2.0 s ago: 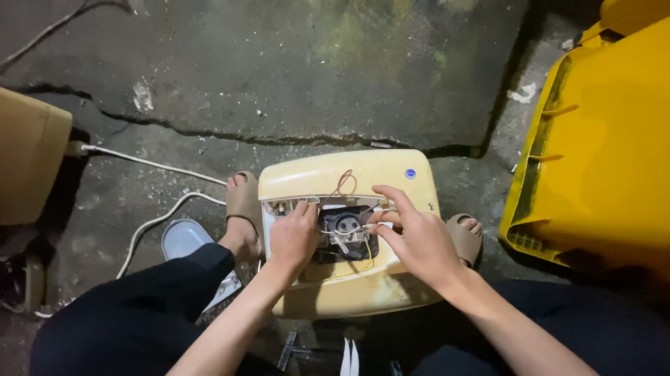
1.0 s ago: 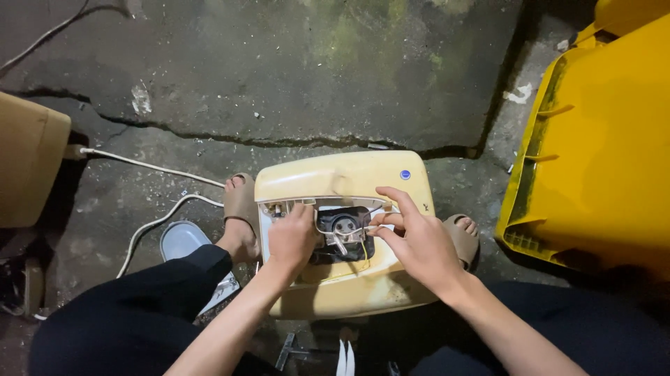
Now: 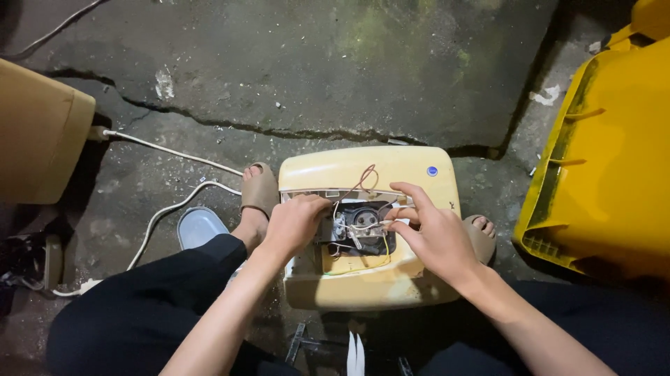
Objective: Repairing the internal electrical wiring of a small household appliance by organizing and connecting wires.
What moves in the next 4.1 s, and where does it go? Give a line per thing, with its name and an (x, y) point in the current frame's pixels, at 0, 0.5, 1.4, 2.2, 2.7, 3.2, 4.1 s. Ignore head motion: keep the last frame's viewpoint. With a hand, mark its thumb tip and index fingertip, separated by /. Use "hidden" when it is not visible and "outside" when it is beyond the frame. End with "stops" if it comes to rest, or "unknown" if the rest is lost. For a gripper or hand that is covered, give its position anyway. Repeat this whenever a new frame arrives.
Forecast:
red and white wire bundle with connectors: (359, 202) (360, 200) (366, 201) (364, 199) (394, 166) (368, 194) (348, 209)
left hand: (322, 210)/(330, 208) (330, 210)/(331, 211) (329, 217)/(332, 215) (328, 219)/(328, 213) (356, 168)/(352, 162) (319, 199)/(326, 185) (321, 226)/(327, 217)
right hand: (396, 226)/(392, 188) (399, 229)/(396, 192) (404, 229)/(399, 191) (407, 234)/(400, 195) (425, 217)/(436, 177) (401, 236)/(399, 180) (374, 222)/(368, 204)

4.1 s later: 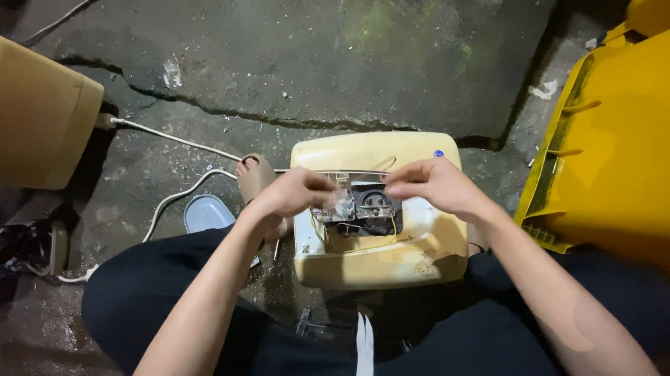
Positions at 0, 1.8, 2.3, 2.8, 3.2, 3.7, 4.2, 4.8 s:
left hand: (337, 198)/(342, 192) (335, 189)/(337, 182) (333, 188)/(333, 182) (340, 188)/(345, 180) (355, 184)/(357, 177) (351, 182)/(354, 178) (335, 184)/(338, 178) (336, 193)/(339, 185)

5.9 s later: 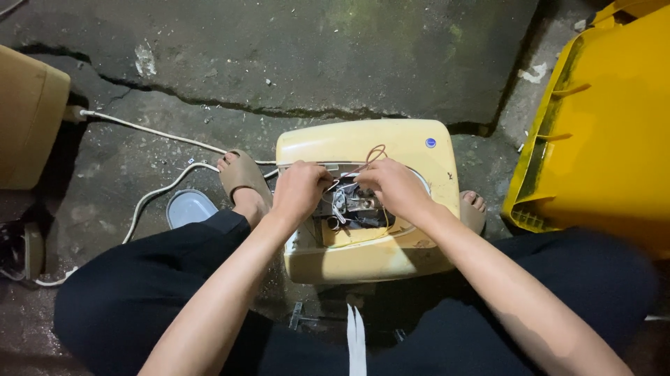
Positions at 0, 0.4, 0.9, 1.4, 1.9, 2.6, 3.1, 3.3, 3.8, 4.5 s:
red and white wire bundle with connectors: (352, 174) (351, 173) (353, 172) (357, 172) (360, 169) (356, 164) (358, 164) (358, 162) (356, 166) (355, 171)
left hand: (326, 183)/(330, 183) (325, 180)/(329, 182) (326, 182)/(328, 183) (326, 183)/(327, 183) (318, 182)/(324, 185) (315, 179)/(328, 181) (317, 181)/(328, 182) (314, 183)/(328, 180) (314, 182)/(328, 178) (335, 207)/(334, 197)
right hand: (368, 184)/(357, 187) (367, 183)/(357, 188) (374, 197)/(367, 185) (387, 189)/(380, 173) (395, 189)/(387, 178) (381, 177)/(372, 169) (382, 182)/(372, 172) (393, 167)/(384, 160) (374, 177)/(372, 171) (371, 203)/(369, 192)

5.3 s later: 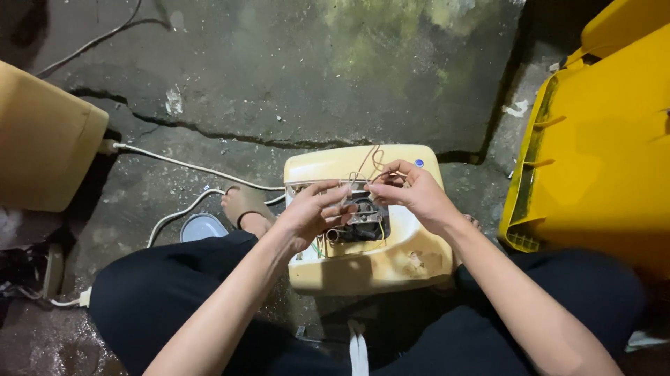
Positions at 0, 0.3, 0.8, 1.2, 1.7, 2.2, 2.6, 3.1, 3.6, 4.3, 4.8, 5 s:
red and white wire bundle with connectors: (363, 178) (360, 174) (345, 183) (347, 190) (344, 196) (342, 182) (344, 192) (346, 197) (346, 194) (350, 197) (353, 201) (357, 195)
left hand: (351, 183)/(339, 183) (343, 195)/(334, 179) (350, 190)/(335, 177) (327, 206)/(336, 194) (328, 198)/(333, 194) (319, 190)/(328, 188) (328, 210)/(328, 200) (325, 212)/(323, 203) (318, 192)/(326, 187) (324, 205)/(331, 187) (333, 203)/(332, 201) (339, 198)/(339, 196)
right hand: (372, 189)/(380, 177) (372, 199)/(377, 176) (359, 204)/(356, 191) (365, 201)/(361, 189) (352, 210)/(348, 200) (353, 201)/(349, 191) (355, 211)/(350, 198) (357, 205)/(353, 198) (362, 202)/(353, 198) (357, 215)/(346, 212) (365, 213)/(358, 206) (375, 219)/(366, 204)

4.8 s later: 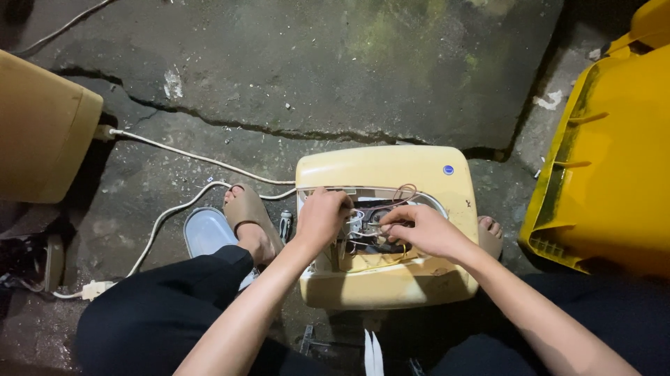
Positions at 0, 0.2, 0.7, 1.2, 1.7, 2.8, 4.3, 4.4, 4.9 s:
red and white wire bundle with connectors: (374, 212) (379, 208) (386, 188) (369, 195) (366, 197) (369, 203) (360, 188) (358, 187) (351, 190)
left hand: (350, 211)/(349, 209) (359, 211)/(358, 207) (366, 199)/(368, 194) (354, 206)/(353, 202) (358, 205)/(358, 203) (349, 210)/(351, 203) (347, 195)/(349, 186) (342, 197)/(346, 186) (347, 234)/(333, 205)
right hand: (389, 230)/(380, 220) (401, 238)/(389, 218) (414, 196)/(406, 182) (381, 196)/(372, 191) (391, 192)/(385, 177) (374, 211)/(370, 206) (371, 226)/(365, 216) (368, 225)/(364, 218) (364, 223)/(362, 215)

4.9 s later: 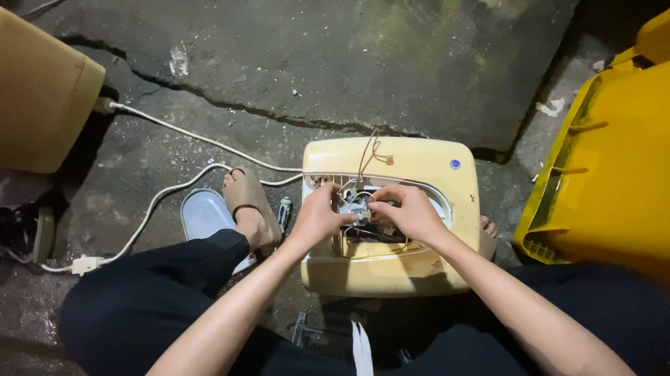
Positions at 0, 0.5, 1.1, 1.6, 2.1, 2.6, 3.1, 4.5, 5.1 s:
left hand: (353, 220)/(340, 191) (344, 215)/(341, 199) (343, 213)/(340, 193) (344, 211)/(343, 191) (342, 213)/(343, 192) (342, 211)/(339, 183) (344, 203)/(342, 192) stops
right hand: (371, 209)/(369, 202) (376, 208)/(370, 196) (393, 206)/(382, 195) (389, 200)/(380, 190) (373, 195)/(366, 186) (358, 192)/(353, 186) (353, 199)/(347, 184) (375, 193)/(373, 184) (379, 188)/(375, 181)

